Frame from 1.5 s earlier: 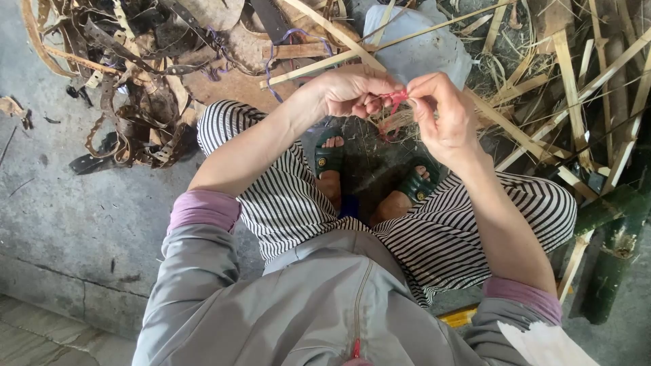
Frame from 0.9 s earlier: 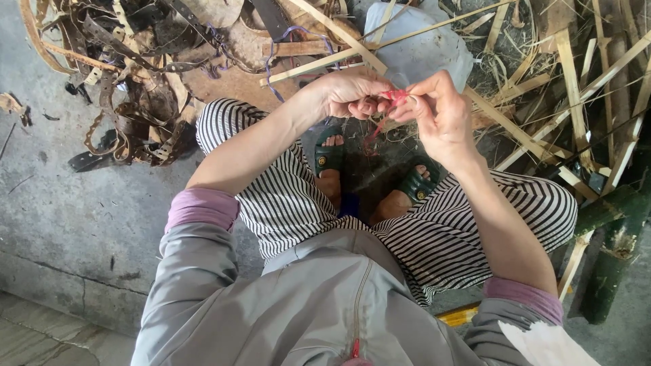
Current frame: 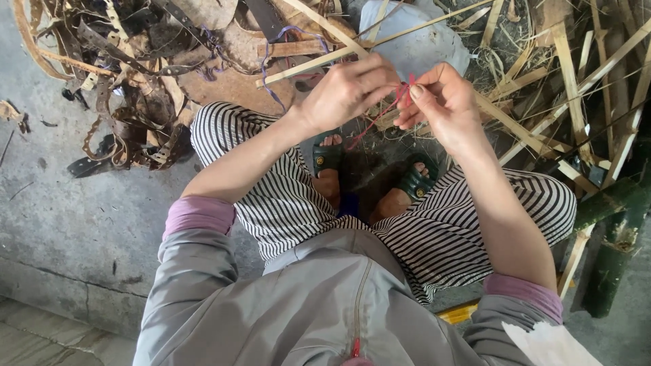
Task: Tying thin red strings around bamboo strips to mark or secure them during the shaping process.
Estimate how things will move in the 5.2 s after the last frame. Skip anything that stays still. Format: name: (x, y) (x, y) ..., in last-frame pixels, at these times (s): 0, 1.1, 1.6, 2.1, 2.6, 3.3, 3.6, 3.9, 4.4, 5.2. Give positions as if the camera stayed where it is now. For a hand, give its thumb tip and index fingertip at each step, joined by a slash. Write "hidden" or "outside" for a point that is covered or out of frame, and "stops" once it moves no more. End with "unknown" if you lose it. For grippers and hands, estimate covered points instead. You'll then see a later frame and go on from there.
thin red string: (403, 94) (406, 83) (406, 78) (401, 87) (406, 88) (413, 87) (410, 90) (411, 85) (407, 82) (402, 71)
left hand: (398, 93)/(397, 88) (400, 77)/(397, 74) (397, 71)/(394, 71) (401, 78)/(394, 78) (404, 87)/(405, 79) (405, 90)/(409, 82) (404, 94)/(406, 86) (406, 85)/(410, 78) (401, 77)/(402, 75) (403, 69)/(397, 69)
right hand: (411, 92)/(415, 91) (429, 79)/(431, 69) (405, 91)/(411, 81) (412, 85)/(412, 86) (417, 77)/(415, 81) (420, 71)/(419, 77) (416, 80)/(416, 83) (420, 78)/(420, 81) (420, 75)/(416, 75) (404, 78)/(408, 80)

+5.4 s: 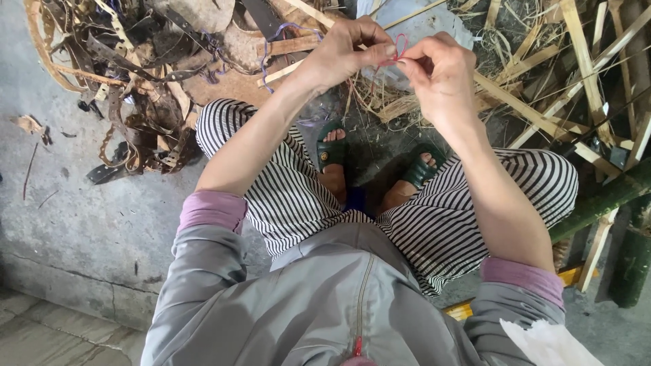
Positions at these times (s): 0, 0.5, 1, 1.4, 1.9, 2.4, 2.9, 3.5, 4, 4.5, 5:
thin red string: (395, 58) (393, 58) (387, 57) (390, 49) (390, 47) (397, 48) (402, 49) (412, 46) (405, 41) (405, 50) (400, 38)
left hand: (395, 52)/(392, 54) (398, 46)/(391, 56) (394, 39)/(388, 51) (392, 33)/(382, 50) (391, 30)/(384, 50) (399, 34)/(395, 50) (401, 38)/(394, 45) (404, 43)/(409, 40) (392, 43)/(393, 53) (396, 76)/(398, 78) (381, 42)/(385, 51)
right hand: (401, 62)/(403, 65) (400, 63)/(400, 63) (399, 64)/(403, 59) (398, 54)/(405, 47) (399, 47)/(400, 44) (405, 49)/(406, 45) (412, 49)/(413, 46) (415, 53)/(416, 45) (410, 59)/(403, 36) (410, 56)/(408, 49) (446, 33)/(441, 16)

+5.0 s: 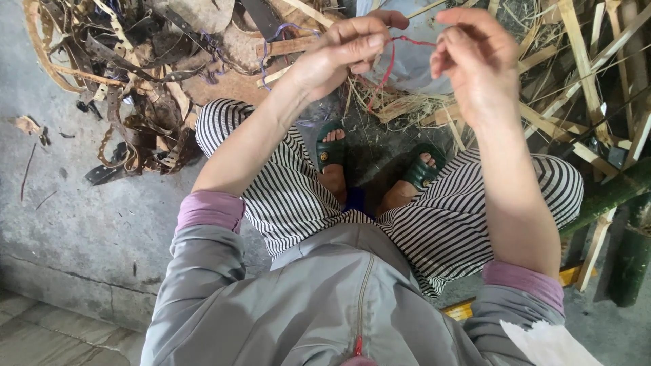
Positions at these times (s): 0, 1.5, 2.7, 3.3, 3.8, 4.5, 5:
thin red string: (401, 40) (417, 37) (406, 43) (413, 39) (421, 55) (427, 76) (436, 69)
left hand: (382, 44)/(385, 53) (418, 76)/(412, 72) (389, 46)/(402, 43) (391, 69)/(412, 52) (410, 112)/(430, 107) (409, 154)/(433, 156) (393, 126)/(433, 138)
right hand: (446, 34)/(441, 18) (424, 28)/(416, 35) (417, 38)/(407, 40) (429, 28)/(416, 33) (453, 20)/(433, 29) (465, 5)/(445, 14) outside/(471, 3)

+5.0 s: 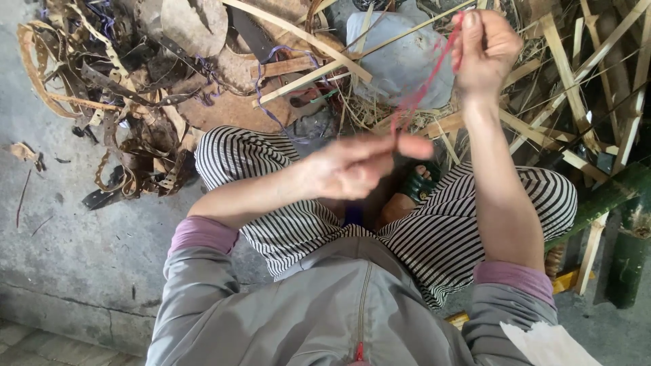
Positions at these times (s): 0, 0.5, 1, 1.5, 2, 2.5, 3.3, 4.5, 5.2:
thin red string: (426, 83) (433, 92) (419, 73) (408, 59) (372, 53) (392, 43) (404, 34) (409, 42) (388, 61)
left hand: (387, 142)/(426, 151) (397, 149)/(417, 151) (356, 98)/(339, 93) (317, 104)/(333, 120) (194, 102)/(191, 123) (154, 94)/(111, 58) (382, 40)/(395, 43) (370, 64)/(388, 52) (376, 68)/(389, 65)
right hand: (473, 13)/(456, 19) (507, 6)/(487, 4) (494, 17)/(492, 17) (495, 9)/(494, 11) (515, 0)/(513, 8) (497, 9)/(500, 8) (430, 27)/(430, 21) (426, 46)/(416, 31) (401, 46)/(391, 56)

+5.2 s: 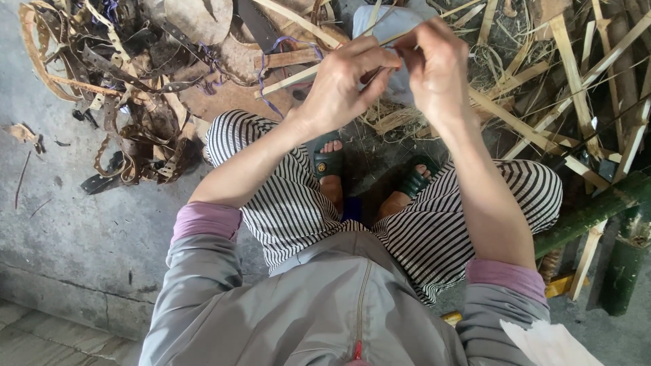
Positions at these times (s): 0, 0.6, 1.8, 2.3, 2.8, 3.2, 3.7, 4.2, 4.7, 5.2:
thin red string: (397, 61) (389, 40) (385, 58) (394, 55) (374, 86) (403, 40) (386, 52) (389, 45) (395, 43) (394, 49)
left hand: (385, 68)/(397, 65) (370, 28)/(382, 29) (393, 52)/(400, 31) (392, 47)/(391, 53) (402, 61)/(409, 54) (403, 50)/(403, 49) (394, 40)/(395, 42) (388, 29)/(392, 39) stops
right hand: (410, 46)/(400, 56) (395, 59)/(394, 53) (409, 44)/(407, 36) (418, 58)/(413, 20) (418, 50)/(421, 8) (422, 35)/outside (403, 47)/(404, 55) (406, 50)/(404, 50) (405, 49)/(401, 39) (412, 47)/(411, 47)

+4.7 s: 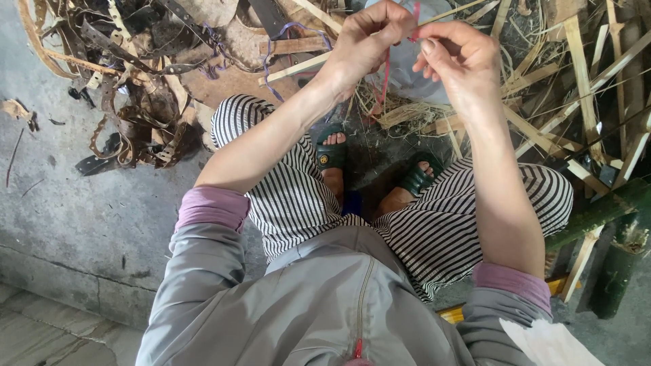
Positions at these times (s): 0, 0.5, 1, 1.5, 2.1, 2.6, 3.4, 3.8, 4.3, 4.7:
thin red string: (411, 37) (410, 43) (416, 42) (408, 58) (412, 55) (411, 59) (414, 56) (419, 59) (411, 59) (400, 68)
left hand: (405, 21)/(408, 32) (403, 23)/(408, 30) (407, 49)/(411, 33) (399, 58)/(405, 57) (400, 51)/(407, 48) (404, 53)/(412, 55) (406, 55)/(410, 53) (414, 54)/(411, 55) (415, 49)/(414, 50) (409, 60)/(405, 66)
right hand: (420, 44)/(417, 32) (428, 42)/(427, 42) (435, 44)/(434, 41) (424, 58)/(424, 55) (429, 52)/(428, 52) (432, 59)/(429, 56) (434, 57)/(429, 56) (425, 61)/(421, 61) (420, 64)/(417, 64) (411, 68)/(411, 67)

